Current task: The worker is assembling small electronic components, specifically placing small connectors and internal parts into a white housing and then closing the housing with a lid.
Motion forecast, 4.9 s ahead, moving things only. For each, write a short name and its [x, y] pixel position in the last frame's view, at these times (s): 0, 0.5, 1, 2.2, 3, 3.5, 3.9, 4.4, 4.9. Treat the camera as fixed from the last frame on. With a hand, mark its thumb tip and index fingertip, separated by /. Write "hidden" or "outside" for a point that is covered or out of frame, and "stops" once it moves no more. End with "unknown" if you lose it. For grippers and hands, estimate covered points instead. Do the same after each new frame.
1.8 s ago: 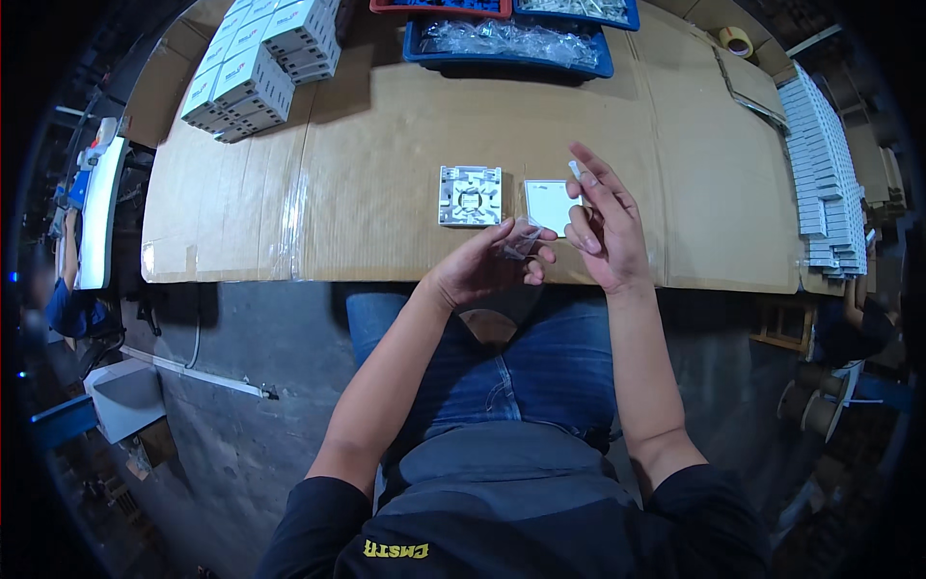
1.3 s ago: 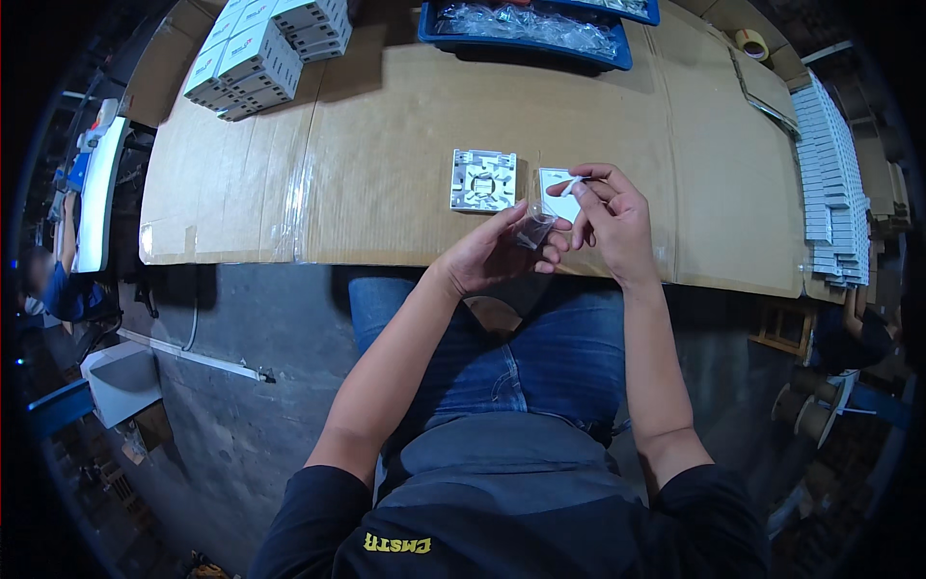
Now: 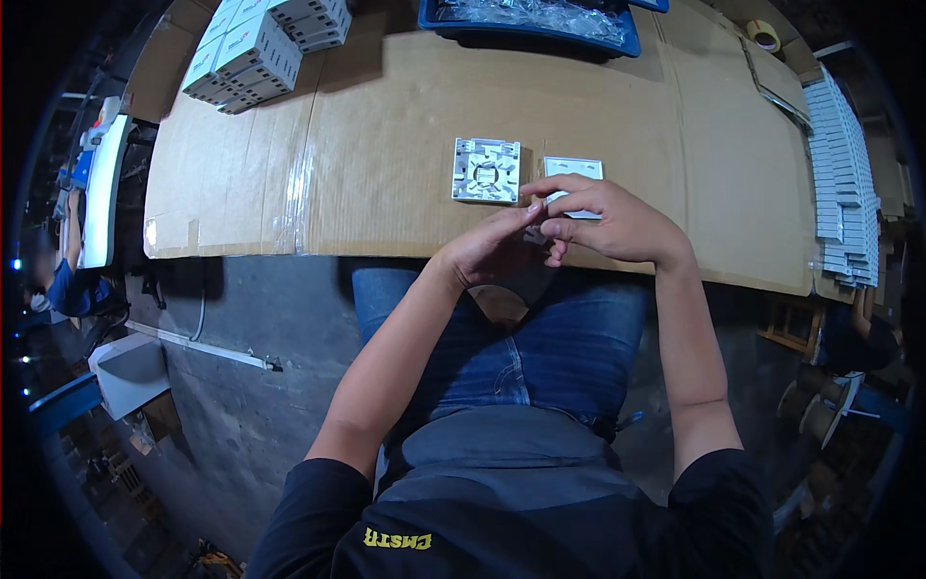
small clear plastic bag: [534, 233] [529, 232] [542, 222] [537, 224] [540, 224] [534, 223] [546, 210] [545, 211] [536, 219]
thin translucent sleeve: hidden hidden hidden [680, 19] [548, 210] hidden hidden hidden hidden
left hand: [536, 200]/[565, 223] [527, 201]/[549, 231] [531, 195]/[571, 230] [528, 197]/[564, 232] [528, 197]/[564, 223] [530, 193]/[566, 212] [540, 223]/[556, 221] [531, 203]/[526, 196] [521, 206]/[514, 196]
right hand: [548, 224]/[539, 228] [550, 235]/[543, 228] [629, 17]/[629, 14] [699, 50]/[690, 35] [566, 210]/[562, 201] [551, 231]/[546, 226] [559, 218]/[557, 209] [560, 202]/[571, 169] [557, 203]/[551, 193]

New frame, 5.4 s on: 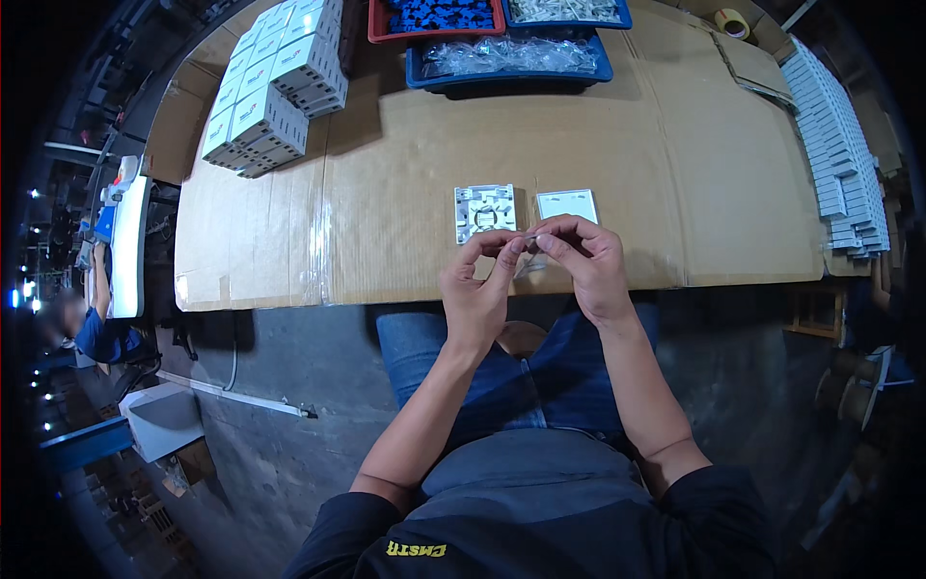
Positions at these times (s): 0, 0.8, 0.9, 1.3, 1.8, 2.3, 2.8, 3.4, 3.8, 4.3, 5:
small clear plastic bag: [531, 255] [527, 260] [524, 257] [512, 259] [521, 249] [518, 248] [519, 250] [518, 244] [514, 243] [517, 235] [506, 244]
left hand: [517, 244]/[517, 237] [521, 251]/[518, 244] [516, 251]/[516, 241] [494, 245]/[509, 246] [503, 246]/[506, 239] [504, 255]/[500, 238] [525, 266]/[508, 224] [513, 266]/[510, 234] [507, 266]/[507, 233] [499, 244]/[492, 222] [483, 245]/[483, 239]
right hand: [544, 239]/[537, 232] [536, 247]/[530, 243] [531, 245]/[528, 241] [532, 262]/[527, 248] [544, 254]/[545, 246] [538, 251]/[539, 235] [536, 253]/[535, 242] [540, 249]/[537, 233] [535, 251]/[532, 234] [537, 249]/[535, 224] [519, 264]/[514, 229]

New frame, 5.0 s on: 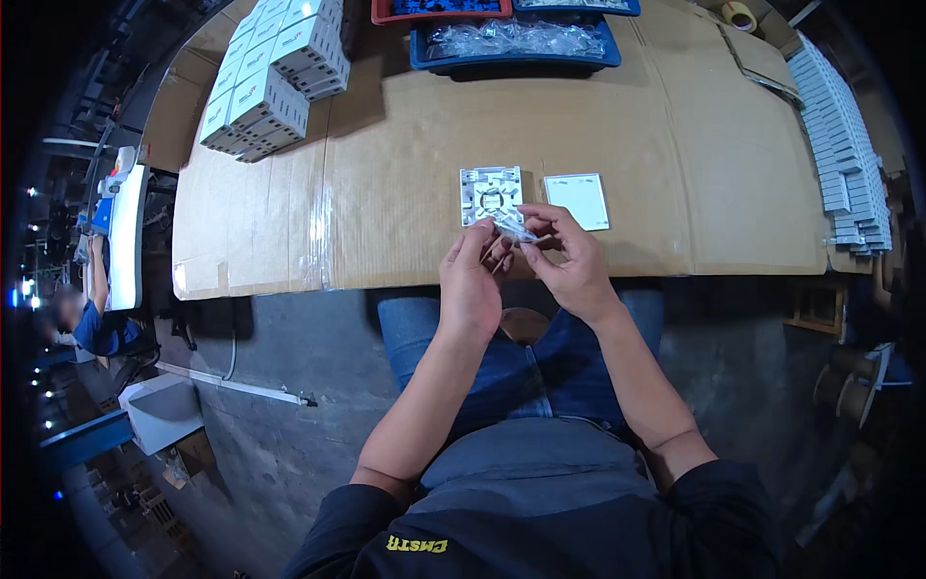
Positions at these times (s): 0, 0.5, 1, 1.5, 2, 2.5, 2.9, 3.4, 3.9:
small clear plastic bag: [512, 227] [518, 221] [516, 224] [519, 223] [522, 224] [509, 214] [493, 198] stops
left hand: [489, 228]/[489, 222] [502, 237]/[506, 209] [496, 232]/[501, 214] [499, 236]/[495, 218] [500, 236]/[499, 221] [489, 224]/[488, 209] [475, 204]/[470, 193] [476, 214]/[476, 198] [480, 239]/[483, 210]
right hand: [525, 247]/[522, 212] [545, 230]/[545, 209] [540, 234]/[534, 222] [538, 234]/[533, 217] [535, 235]/[532, 210] [527, 216]/[523, 208] [508, 201]/[508, 189] [513, 199]/[515, 194] [522, 205]/[520, 201]

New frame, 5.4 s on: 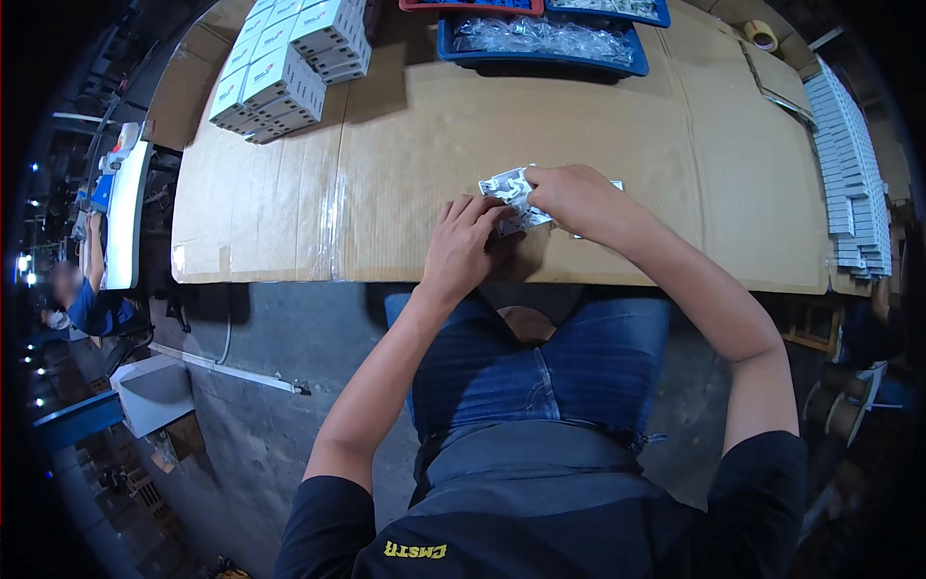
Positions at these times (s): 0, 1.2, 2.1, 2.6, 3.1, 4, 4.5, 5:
left hand: [514, 237]/[510, 213] [498, 244]/[518, 205] [515, 236]/[515, 213] [515, 238]/[516, 212] [519, 231]/[482, 174] [516, 240]/[527, 203] [516, 239]/[528, 207] [509, 238]/[521, 209]
right hand: [555, 209]/[546, 203] [545, 209]/[538, 201] [542, 209]/[534, 204] [546, 208]/[539, 203] [598, 213]/[590, 205] [544, 242]/[554, 214] [542, 248]/[557, 216] [578, 216]/[582, 200]

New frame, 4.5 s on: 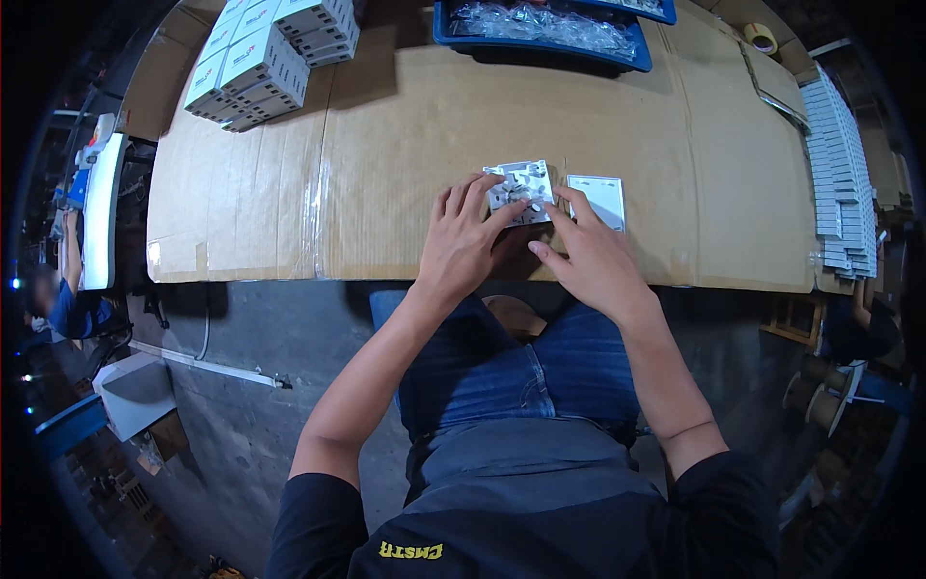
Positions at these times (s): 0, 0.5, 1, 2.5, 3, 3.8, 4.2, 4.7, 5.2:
blue connector: hidden hidden hidden hidden outside [754, 52] [656, 155] [662, 180] [552, 175]
left hand: [510, 235]/[525, 203] [504, 234]/[518, 205] [516, 236]/[507, 182] [531, 243]/[490, 186] [531, 236]/[488, 178] [516, 234]/[479, 175] [515, 230]/[483, 170] stops
right hand: [539, 246]/[554, 212] [578, 214]/[581, 197] [573, 221]/[571, 209] outside outside [755, 70]/[761, 56] [688, 163]/[657, 122] [694, 167]/[674, 137] [551, 193]/[553, 160]

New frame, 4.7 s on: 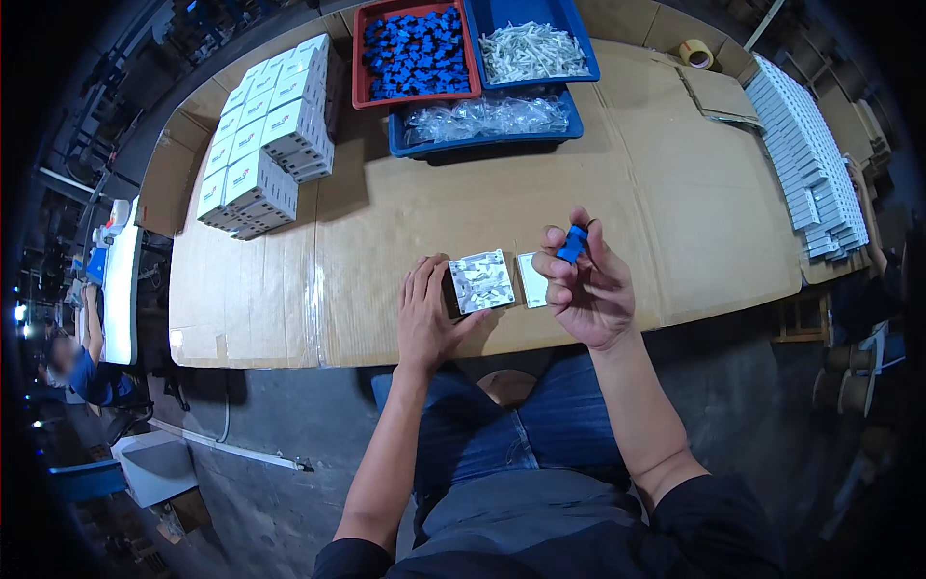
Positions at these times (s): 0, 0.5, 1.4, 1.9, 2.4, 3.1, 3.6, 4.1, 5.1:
small clear plastic bag: [482, 284] [482, 284] [482, 284] [482, 284] [482, 284] [482, 284] [482, 284] [463, 292] [479, 309]
white square housing: [480, 282] [480, 282] [474, 285] [469, 287] [467, 285] [479, 281] [482, 280] [460, 291] [478, 315]
white square lid: [535, 279] [535, 279] [535, 279] [535, 279] [535, 279] [535, 279] [546, 273] [608, 242] [544, 268]
blue connector: [573, 243] [500, 257] [462, 268] [461, 267] [459, 265] [458, 265] [460, 266] [438, 267] [513, 317]
left hand: [481, 311]/[446, 264] [481, 309]/[446, 260] [484, 309]/[447, 260] [483, 310]/[450, 260] [479, 307]/[447, 259] [485, 309]/[447, 260] [487, 308]/[446, 258] [473, 322]/[441, 268] [445, 304]/[490, 279]
right hand: [605, 221]/[572, 204] [502, 273]/[499, 244] [467, 279]/[464, 260] [473, 282]/[465, 261] [472, 295]/[466, 264] [572, 297]/[557, 254] [576, 296]/[561, 255] [640, 237]/[606, 233] [580, 267]/[562, 255]

